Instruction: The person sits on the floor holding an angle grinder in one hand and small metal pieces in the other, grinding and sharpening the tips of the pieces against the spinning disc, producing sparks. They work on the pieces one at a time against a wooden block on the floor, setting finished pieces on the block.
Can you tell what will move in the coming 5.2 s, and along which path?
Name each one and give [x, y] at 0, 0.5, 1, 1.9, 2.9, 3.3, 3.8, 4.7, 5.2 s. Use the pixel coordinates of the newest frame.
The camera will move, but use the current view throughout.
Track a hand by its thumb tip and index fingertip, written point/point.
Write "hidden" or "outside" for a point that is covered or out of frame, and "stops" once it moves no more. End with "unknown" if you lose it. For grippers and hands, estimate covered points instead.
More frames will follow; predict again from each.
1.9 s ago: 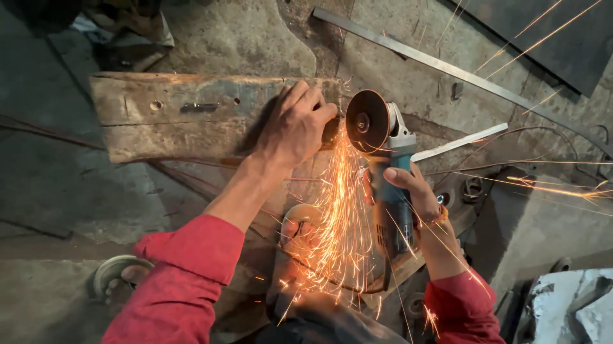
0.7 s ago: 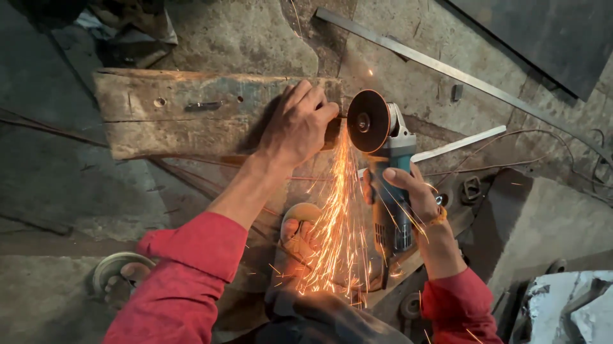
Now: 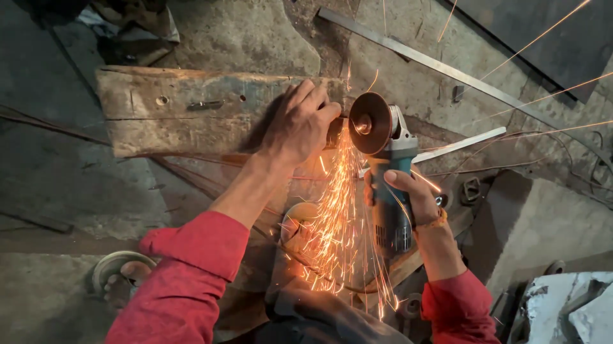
teal angle grinder: [390, 171] [389, 170] [389, 170] [389, 171] [388, 170] [386, 172] [386, 176] [435, 194] [419, 188]
thin dark metal rod: [337, 118] [337, 116] [338, 115] [338, 115] [338, 116] [335, 115] [335, 116] [330, 130] [410, 243]
left hand: [325, 115]/[332, 114] [327, 114]/[334, 110] [326, 114]/[331, 113] [329, 113]/[335, 112] [327, 113]/[333, 113] [325, 113]/[332, 112] [325, 113]/[330, 114] [308, 132]/[307, 126] [403, 271]/[401, 238]
right hand: [389, 174]/[372, 163] [391, 173]/[373, 164] [388, 174]/[372, 165] [390, 175]/[372, 169] [388, 173]/[371, 164] [387, 176]/[372, 166] [391, 179]/[375, 170] [459, 187]/[423, 171] [444, 174]/[409, 169]

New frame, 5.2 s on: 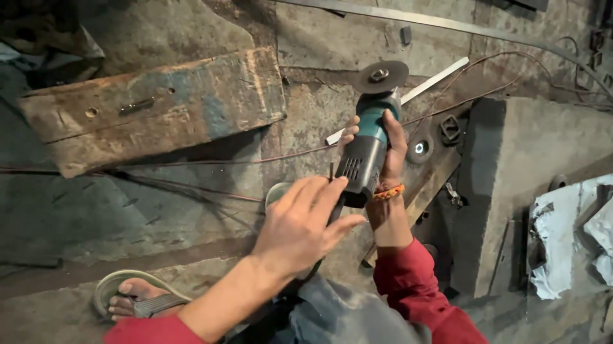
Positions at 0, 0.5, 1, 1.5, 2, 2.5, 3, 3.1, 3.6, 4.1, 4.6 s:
teal angle grinder: [372, 134] [374, 136] [367, 143] [371, 139] [372, 140] [374, 135] [384, 137] [387, 129] [398, 118] [393, 116] [374, 122]
thin dark metal rod: [331, 176] [301, 171] [271, 165] [265, 158] [242, 79] [255, 74] [255, 74] [255, 74] [272, 59] [276, 63] [279, 58]
left hand: [353, 213]/[342, 180] [348, 210]/[344, 182] [273, 176]/[269, 163] [265, 173]/[279, 162] [254, 93]/[257, 88] [348, 203]/[345, 169] [351, 209]/[347, 178] [323, 179]/[324, 165] [266, 73]/[261, 66] [270, 78]/[262, 71] [277, 75]/[276, 66]
right hand: [391, 113]/[358, 117] [393, 118]/[360, 120] [387, 129]/[353, 119] [387, 133]/[355, 121] [388, 132]/[357, 121] [391, 127]/[360, 121] [396, 127]/[371, 119] [402, 122]/[377, 114] [411, 114]/[388, 107] [405, 111]/[382, 101] [384, 123]/[358, 116]

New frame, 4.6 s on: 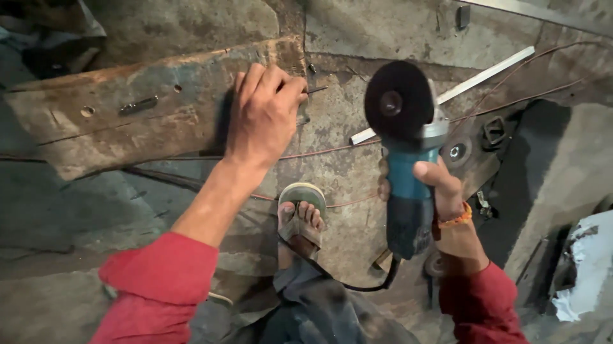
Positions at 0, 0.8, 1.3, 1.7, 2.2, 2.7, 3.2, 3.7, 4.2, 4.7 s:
teal angle grinder: [408, 159] [383, 153] [379, 153] [378, 153] [377, 150] [379, 147] stops
right hand: [421, 166]/[390, 146] [383, 160]/[366, 147] [379, 161]/[364, 150] [376, 159]/[362, 146] [374, 156]/[359, 143] [375, 153]/[366, 141] stops

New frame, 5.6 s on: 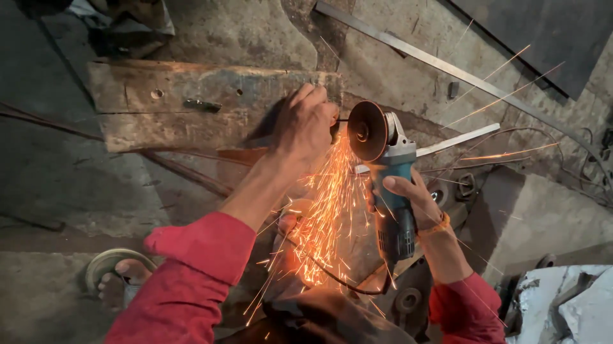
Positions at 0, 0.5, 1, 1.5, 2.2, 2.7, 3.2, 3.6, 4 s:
teal angle grinder: [390, 177] [389, 174] [390, 173] [389, 173] [387, 173] [385, 173] [434, 188] [427, 181] [427, 193]
thin dark metal rod: [337, 120] [337, 120] [337, 119] [336, 120] [335, 120] [335, 118] [317, 112] stops
left hand: [325, 117]/[328, 119] [325, 115]/[330, 116] [326, 114]/[329, 117] [325, 116]/[329, 116] [323, 115]/[329, 115] [327, 118]/[329, 116] [314, 118]/[317, 111] [397, 261]/[408, 228] [414, 262]/[396, 220]
right hand: [388, 181]/[373, 171] [387, 179]/[373, 167] [389, 179]/[374, 168] [388, 179]/[373, 165] [386, 177]/[373, 164] [385, 178]/[369, 165] [452, 188]/[418, 168] [447, 181]/[415, 167] [446, 193]/[414, 176]

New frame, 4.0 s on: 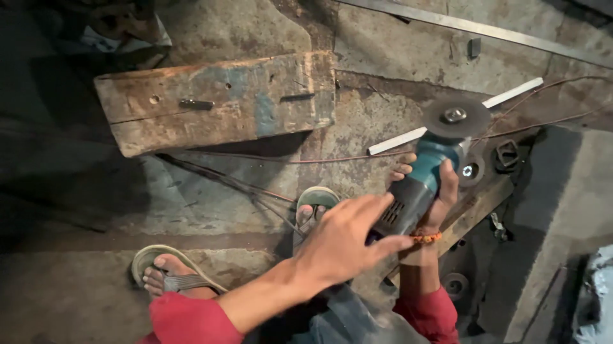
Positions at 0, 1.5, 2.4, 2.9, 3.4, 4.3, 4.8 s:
teal angle grinder: [429, 167] [425, 180] [427, 175] [425, 173] [403, 174] [374, 187] [375, 185]
thin dark metal rod: [297, 97] [350, 155] [350, 155] [331, 153] [311, 143] [321, 149] [323, 155]
left hand: [404, 237]/[388, 197] [342, 163]/[350, 149] [341, 166]/[347, 158] [320, 156]/[333, 153] [305, 152]/[309, 137] [313, 153]/[316, 142] [314, 160]/[317, 147]
right hand: [449, 165]/[415, 151] [433, 183]/[410, 164] [435, 183]/[412, 160] [433, 179]/[411, 160] [401, 183]/[392, 168] [357, 207]/[373, 156] [357, 202]/[371, 156]

